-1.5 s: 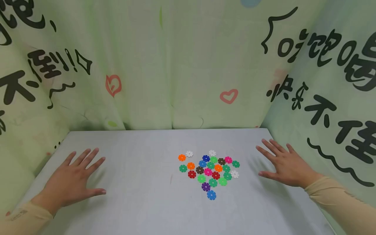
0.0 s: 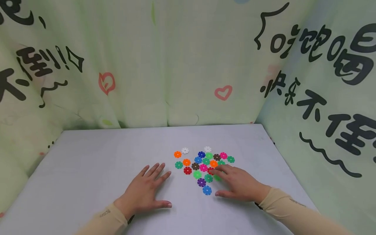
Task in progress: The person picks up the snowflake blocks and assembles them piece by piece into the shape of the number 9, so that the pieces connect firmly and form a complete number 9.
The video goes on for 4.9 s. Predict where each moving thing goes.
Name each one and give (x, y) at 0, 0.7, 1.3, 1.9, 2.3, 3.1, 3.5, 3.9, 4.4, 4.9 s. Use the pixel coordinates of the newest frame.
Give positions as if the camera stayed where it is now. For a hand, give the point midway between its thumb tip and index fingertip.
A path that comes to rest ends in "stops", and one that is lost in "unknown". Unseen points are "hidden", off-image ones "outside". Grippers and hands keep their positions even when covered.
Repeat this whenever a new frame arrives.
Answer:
purple snowflake block: (201, 182) (201, 182) (201, 182) (201, 182) (201, 183) (200, 185) (200, 185) (201, 186) (199, 180) (187, 178)
left hand: (177, 186) (192, 185) (198, 184) (205, 184) (206, 183) (205, 184) (205, 183) (205, 184) (203, 181) (194, 176)
right hand: (217, 182) (213, 188) (212, 188) (213, 189) stops

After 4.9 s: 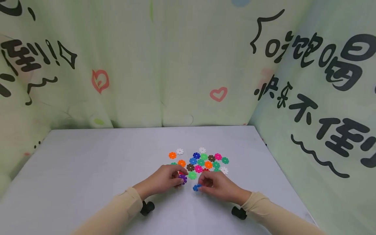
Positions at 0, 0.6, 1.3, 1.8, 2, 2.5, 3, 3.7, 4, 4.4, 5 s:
purple snowflake block: (183, 180) (173, 183) (173, 183) (171, 183) (170, 183) (173, 186) (169, 180) (159, 182) (158, 183) stops
blue snowflake block: (197, 187) (183, 182) (181, 182) (180, 182) (178, 182) (179, 183) (177, 179) (168, 181) (167, 183) stops
left hand: (190, 177) (181, 181) (181, 180) (181, 182) (180, 183) (183, 186) (182, 181) (175, 182) (173, 184) stops
right hand: (204, 186) (190, 181) (188, 181) (187, 182) (186, 182) (187, 183) (185, 179) (196, 178) (207, 174) (207, 177) (207, 178)

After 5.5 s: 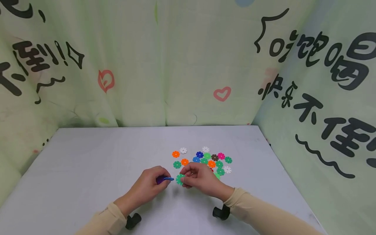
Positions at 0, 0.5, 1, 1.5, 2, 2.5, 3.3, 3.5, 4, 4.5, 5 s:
purple snowflake block: (160, 180) (161, 182) (162, 182) (162, 182) (161, 180) (161, 182) (161, 185) (158, 185) (158, 188) (156, 190) (154, 189)
blue snowflake block: (169, 179) (169, 182) (170, 182) (170, 182) (170, 180) (171, 181) (166, 183) (163, 184) (162, 188) (161, 189) (160, 189)
teal green snowflake block: (180, 180) (178, 180) (177, 181) (176, 182) (176, 180) (175, 181) (173, 182) (170, 183) (169, 186) stops
left hand: (176, 180) (176, 183) (178, 184) (177, 184) (177, 182) (176, 183) (179, 182) (177, 184) (175, 187) stops
right hand: (187, 177) (184, 177) (184, 177) (183, 178) (184, 176) (182, 178) (188, 174) (195, 173) (205, 172) (200, 173) (201, 173)

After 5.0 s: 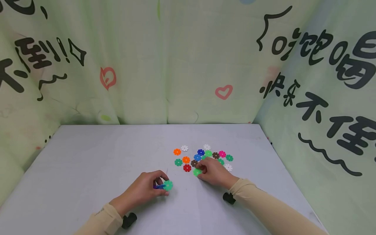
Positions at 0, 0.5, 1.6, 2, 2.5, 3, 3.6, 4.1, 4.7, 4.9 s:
blue snowflake block: (161, 187) (159, 186) (161, 181) (160, 179) (158, 180) (158, 180) (154, 180) stops
teal green snowflake block: (168, 185) (166, 185) (169, 180) (168, 177) (166, 177) (164, 178) (159, 178) stops
light green snowflake block: (197, 172) (195, 174) (175, 182) (174, 179) (172, 179) (172, 179) (166, 179) stops
left hand: (174, 186) (174, 185) (177, 181) (176, 178) (175, 177) (177, 179) (171, 179) (166, 177) (169, 180) (169, 180)
right hand: (202, 172) (201, 173) (183, 183) (181, 181) (182, 181) (181, 180) (211, 173) (224, 175) stops

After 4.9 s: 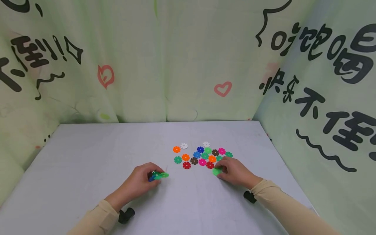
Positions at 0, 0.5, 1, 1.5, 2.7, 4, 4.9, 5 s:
light green snowflake block: (217, 172) (207, 173) (173, 175) (172, 178) (173, 176) (171, 176) stops
left hand: (168, 177) (168, 176) (170, 174) (173, 176) (172, 175) (172, 174) (177, 178) (177, 179)
right hand: (221, 172) (213, 171) (181, 172) stops

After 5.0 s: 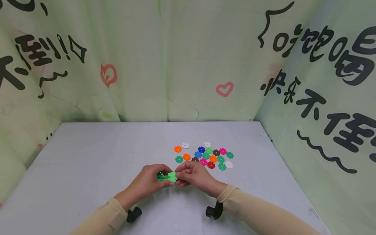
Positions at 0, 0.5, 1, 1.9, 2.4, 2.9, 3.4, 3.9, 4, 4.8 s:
teal green snowflake block: (160, 176) (157, 177) (157, 178) (156, 178) (156, 179) (158, 179) (158, 179) (157, 179) (157, 181) (158, 193)
light green snowflake block: (166, 177) (163, 177) (162, 178) (162, 178) (161, 178) (162, 178) (162, 178) (161, 177) (161, 178) (163, 188)
red snowflake block: hidden (188, 165) (188, 165) (187, 166) (183, 170) (175, 176) (174, 177) (174, 177) (173, 177) (175, 180)
right hand: (181, 173) (195, 167) (196, 163) (192, 165) (189, 169) (182, 176) (180, 179) (181, 178) (183, 177) (179, 172)

